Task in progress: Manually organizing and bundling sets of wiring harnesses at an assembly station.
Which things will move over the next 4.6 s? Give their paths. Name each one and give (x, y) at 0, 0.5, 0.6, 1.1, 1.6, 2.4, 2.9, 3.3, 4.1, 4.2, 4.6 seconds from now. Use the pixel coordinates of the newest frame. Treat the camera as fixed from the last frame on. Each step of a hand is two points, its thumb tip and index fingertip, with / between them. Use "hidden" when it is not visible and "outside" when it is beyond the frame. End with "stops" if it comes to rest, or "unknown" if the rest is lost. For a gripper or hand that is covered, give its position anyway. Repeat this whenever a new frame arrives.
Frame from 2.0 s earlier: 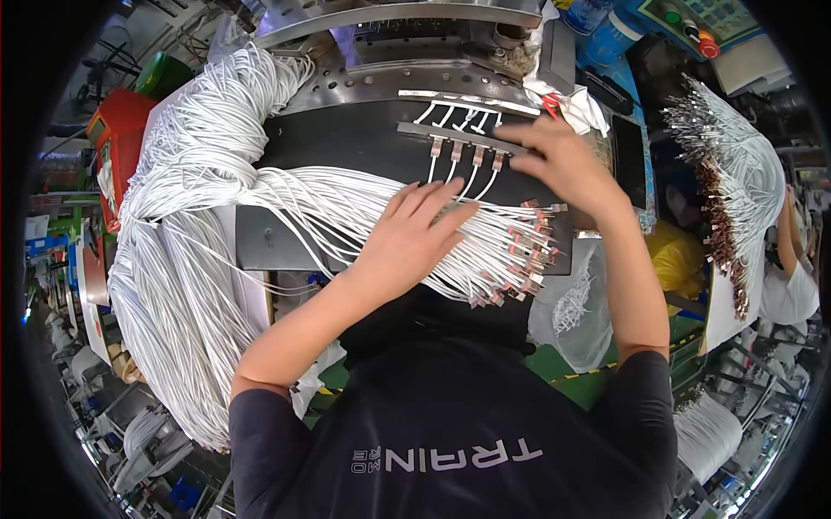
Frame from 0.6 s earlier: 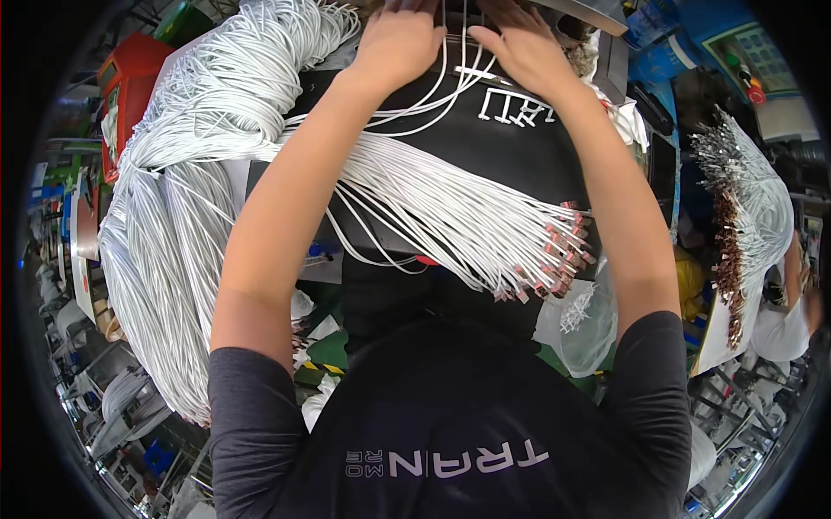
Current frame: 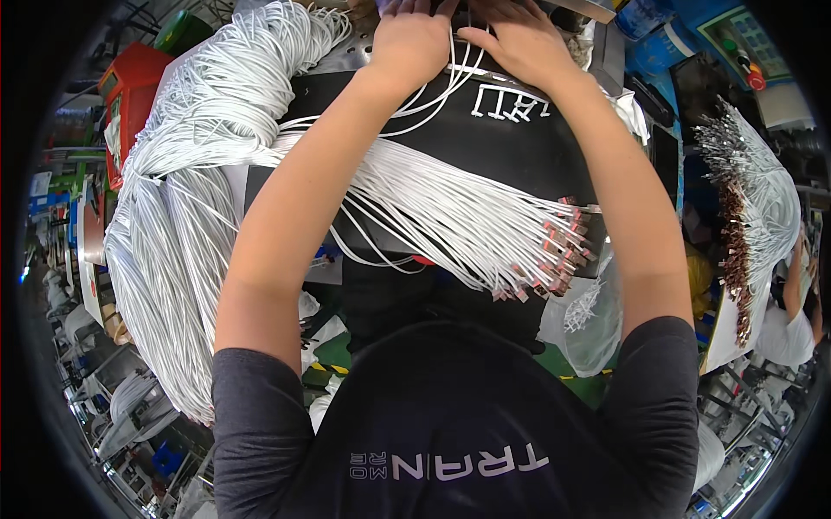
white plastic molding runner: (509, 105) (509, 105) (509, 105) (509, 105) (509, 105) (509, 105) (509, 105) (572, 105) hidden hidden hidden
fanned bundle of white cables: (448, 211) (448, 211) (448, 211) (448, 211) (448, 211) (448, 211) (448, 211) (463, 195) (462, 177) stops
left hand: (446, 27)/outside (447, 17)/outside (443, 15)/outside (441, 11)/outside (324, 265)/(346, 277) (311, 251)/(320, 253) (322, 266)/(325, 255) (477, 181)/(484, 129) (349, 135)/(354, 122) (346, 141)/(350, 128) (362, 136)/(360, 122)
right hand: (470, 27)/outside (461, 22)/outside (459, 20)/outside (486, 36)/(498, 35) (614, 281)/(602, 284) (512, 290)/(528, 266) (625, 252)/(614, 247) (609, 123)/(601, 115) (653, 183)/(686, 184) (646, 174)/(682, 174) (629, 163)/(673, 147)

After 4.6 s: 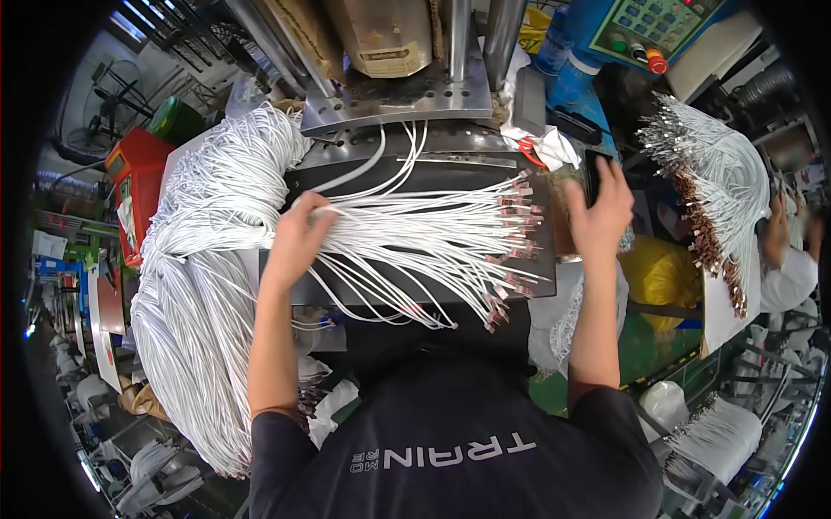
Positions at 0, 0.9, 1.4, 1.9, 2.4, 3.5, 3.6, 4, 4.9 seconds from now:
set of four white cables: hidden (447, 242) (424, 235) (405, 195) (426, 202) (438, 213) (441, 213) (430, 206) (429, 212)
fanned bundle of white cables: (422, 240) (440, 258) stops
left hand: (344, 217)/(342, 207) (419, 258)/(417, 275) (440, 227)/(450, 239) (409, 162)/(424, 163) (439, 184)/(434, 183) (459, 194)/(459, 198) (461, 197)/(460, 201) (455, 192)/(456, 197) (450, 195)/(449, 203)
right hand: (562, 189)/(598, 161) (482, 213)/(473, 198) (497, 198)/(491, 184) (601, 214)/(616, 213) (598, 203)/(618, 203) (473, 155)/(463, 160) (475, 155)/(464, 158) (463, 172)/(456, 165) (456, 188)/(457, 172)

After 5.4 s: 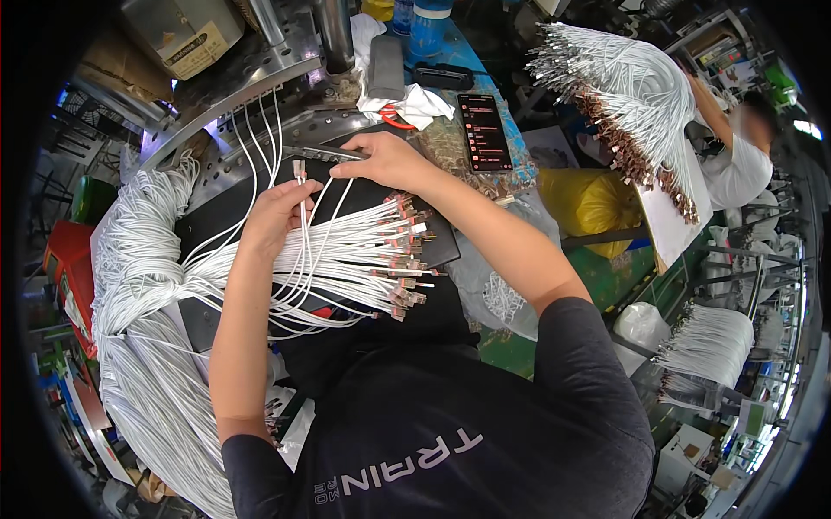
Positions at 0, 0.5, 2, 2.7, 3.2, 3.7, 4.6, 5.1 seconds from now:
metal connector jig bar: (331, 152) (344, 154) (331, 165) (341, 167) (341, 176) (341, 176) (296, 160) hidden
set of four white cables: (262, 149) (262, 149) (262, 149) (262, 149) (228, 148) (188, 185) hidden hidden
set of four white cables: (316, 210) (335, 208) (325, 213) (342, 216) (343, 218) (343, 218) (287, 206) (277, 113)
left hand: (309, 181)/(318, 187) (334, 179)/(341, 193) (306, 178)/(313, 193) (293, 177)/(292, 191) (247, 130)/(269, 138) (113, 245)/(118, 231) (310, 241)/(302, 235) (290, 132)/(281, 138)
right hand: (337, 176)/(344, 160) (351, 176)/(353, 162) (348, 189)/(352, 168) (353, 192)/(360, 169) (300, 92)/(302, 78) (272, 55)/(275, 48) (325, 154)/(325, 144) (289, 50)/(293, 49)

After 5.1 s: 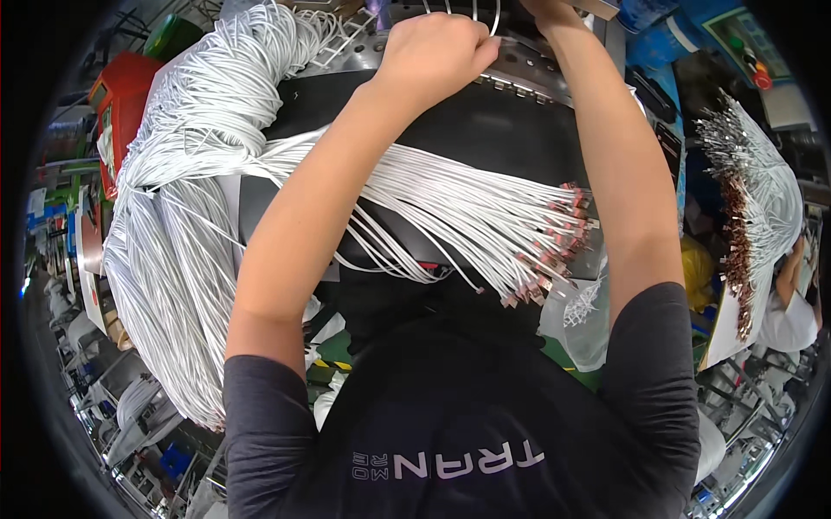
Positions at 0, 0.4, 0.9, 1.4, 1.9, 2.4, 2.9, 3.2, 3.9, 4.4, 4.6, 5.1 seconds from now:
white plastic molding runner: (345, 42) (345, 42) (345, 42) (360, 71) (352, 94) (352, 94) (352, 94) (352, 94) (465, 76) hidden hidden hidden
set of four white cables: (465, 18) (451, 63) stops
fanned bundle of white cables: (448, 211) (448, 211) (448, 211) (448, 211) (448, 211) (448, 211) (448, 211) (448, 211) (430, 195) (459, 165) (474, 165) (462, 165)
left hand: (494, 49)/(474, 48) (443, 18)/(438, 13) (426, 26)/(418, 28) (370, 110)/(364, 92) (319, 260)/(334, 271) (325, 256)/(333, 255) (329, 248)/(338, 250) (292, 268)/(279, 252) (417, 208)/(468, 158) (510, 203)/(556, 143) (472, 197)/(499, 129) (385, 162)/(387, 124)
right hand: outside (468, 7)/outside (482, 17)/(488, 8) (653, 199)/(638, 186) (532, 299)/(531, 295) (548, 295)/(552, 273) (542, 284)/(540, 270) (619, 262)/(605, 268) (503, 129)/(507, 121) (647, 272)/(663, 271) (650, 190)/(692, 198) (641, 171)/(681, 165)

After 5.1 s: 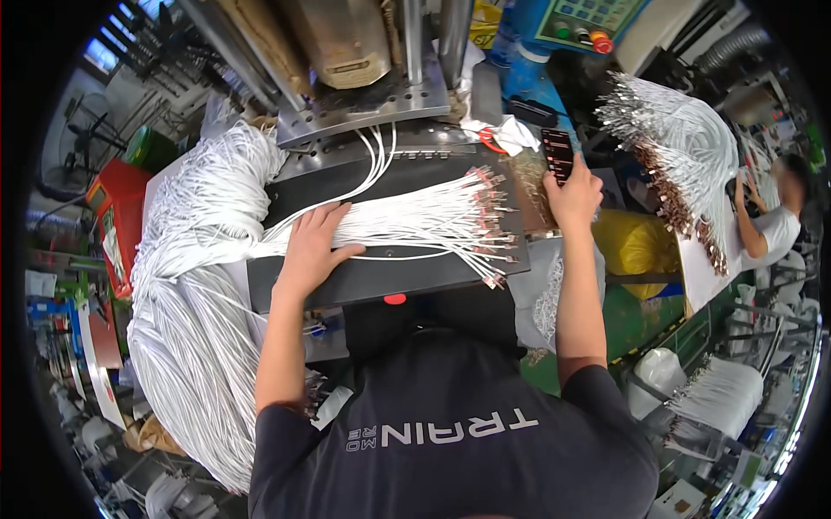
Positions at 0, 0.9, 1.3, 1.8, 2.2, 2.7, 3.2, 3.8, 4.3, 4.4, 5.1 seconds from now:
set of four white cables: hidden hidden (354, 175) (393, 170) (446, 232) (401, 193) (410, 197) (422, 200) (426, 201) (428, 198) (425, 193)
fanned bundle of white cables: (403, 221) (384, 227) (409, 243) stops
left hand: (348, 232)/(343, 204) (326, 211)/(319, 216) (306, 199)/(307, 199) (347, 184)/(341, 198) (427, 240)/(436, 265) (416, 178)/(429, 185) (417, 170)/(420, 174) (436, 181)/(439, 186) (430, 180)/(433, 191) (425, 177)/(430, 189) (408, 175)/(408, 192)
right hand: (546, 175)/(577, 154) (485, 208)/(471, 186) (437, 191)/(433, 164) (452, 189)/(441, 169) (475, 189)/(465, 186) (450, 171)/(442, 168) (443, 174)/(434, 151) (444, 161)/(435, 159) (441, 173)/(437, 165) (440, 172)/(440, 163) (444, 173)/(445, 163)

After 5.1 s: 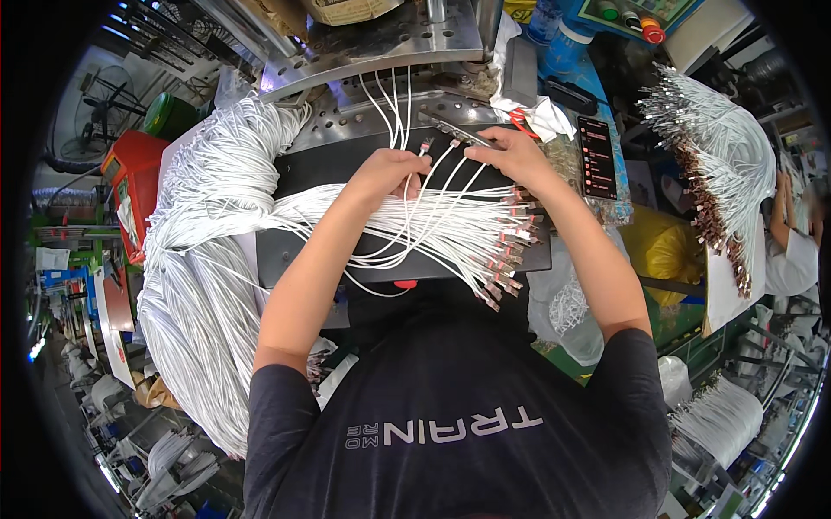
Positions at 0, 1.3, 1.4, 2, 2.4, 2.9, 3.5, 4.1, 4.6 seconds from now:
metal connector jig bar: (460, 131) (461, 142) (462, 142) (457, 153) (457, 153) (457, 153) (411, 113) hidden hidden
metal connector jig bar: hidden hidden hidden (374, 67) (390, 82) (410, 103) (429, 111) (449, 119) hidden
white plastic molding runner: hidden hidden hidden hidden hidden (418, 116) (442, 136) stops
set of four white cables: (395, 110) (395, 110) (395, 110) (395, 110) (372, 124) (246, 167) hidden hidden hidden
set of four white cables: (441, 179) (439, 187) (441, 187) (448, 191) (448, 191) (448, 191) (406, 158) (393, 89) (397, 141)
left hand: (428, 154)/(428, 172) (435, 158)/(429, 181) (435, 159)/(430, 181) (368, 98)/(373, 102) (387, 134)/(395, 139) (230, 199)/(236, 223) (431, 209)/(422, 205) (412, 99)/(408, 107) (385, 71)/(378, 69)
right hand: (467, 155)/(470, 143) (468, 166)/(471, 154) (471, 166)/(473, 156) (466, 112)/(475, 103) (412, 20)/(418, 15) (445, 89)/(450, 79) (459, 111)/(460, 100) (420, 27)/(428, 23) (386, 88)/(394, 58)

